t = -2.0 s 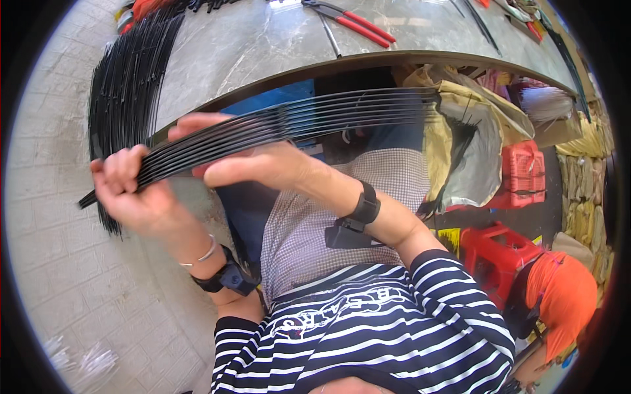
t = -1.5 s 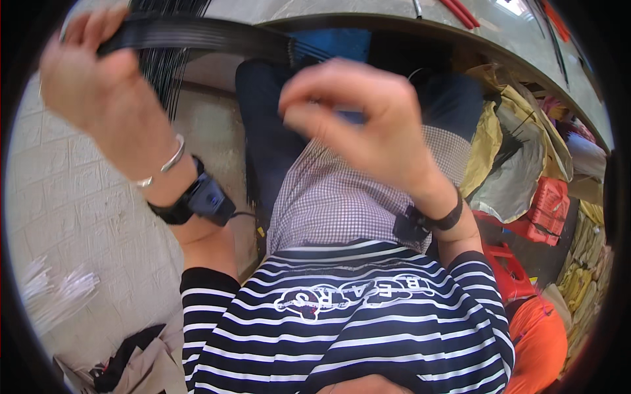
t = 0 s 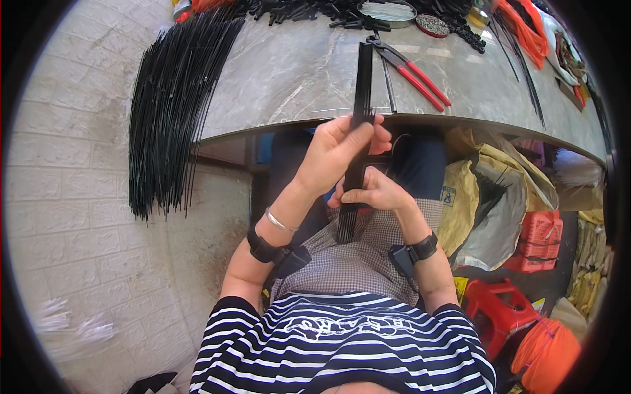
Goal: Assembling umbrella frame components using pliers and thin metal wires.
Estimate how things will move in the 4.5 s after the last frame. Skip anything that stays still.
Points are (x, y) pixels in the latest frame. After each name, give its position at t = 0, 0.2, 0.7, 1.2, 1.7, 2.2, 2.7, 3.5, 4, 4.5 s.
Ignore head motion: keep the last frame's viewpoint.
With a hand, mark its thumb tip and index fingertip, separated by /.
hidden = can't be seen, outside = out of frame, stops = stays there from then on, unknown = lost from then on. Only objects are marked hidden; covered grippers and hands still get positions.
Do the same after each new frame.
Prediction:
bundle of black umbrella ribs threaded with wires: (359, 143) (341, 142) (331, 138) (321, 140) (316, 142) (314, 141) (314, 167) (333, 201) stops
left hand: (371, 132)/(375, 114) (351, 123)/(363, 123) (340, 126)/(352, 127) (328, 128)/(344, 126) (322, 129)/(340, 127) (321, 128)/(337, 127) (322, 123)/(341, 129) (323, 149)/(326, 145) (318, 159)/(315, 155) (317, 163)/(314, 157)
right hand: (343, 201)/(337, 197) (359, 176)/(354, 165) (362, 117)/(360, 115) (350, 119)/(346, 115) (342, 120)/(341, 119) (339, 104)/(341, 91) (320, 102)/(312, 71) (326, 178)/(322, 178) (326, 179)/(320, 175) (325, 181)/(320, 173)

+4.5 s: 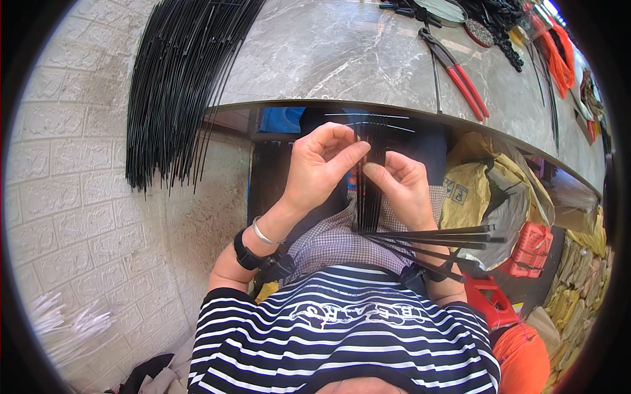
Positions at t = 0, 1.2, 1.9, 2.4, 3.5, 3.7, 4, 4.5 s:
bundle of black umbrella ribs threaded with wires: (370, 192) (376, 192) (386, 186) (385, 187) (384, 194) (382, 195) stops
small black plastic tube connector: hidden hidden hidden (321, 78) (356, 102) (346, 96) (347, 98) (351, 98)
left hand: (362, 149)/(358, 142) (334, 16)/(322, 8) outside (323, 81)/(319, 72) (352, 108)/(364, 100) (345, 104)/(356, 95) (343, 102)/(356, 97) (345, 100)/(358, 101)
right hand: (366, 169)/(359, 159) (368, 170)/(365, 165) (379, 166)/(375, 161) (383, 162)/(378, 156) (381, 168)/(378, 161) (380, 168)/(376, 161) stops

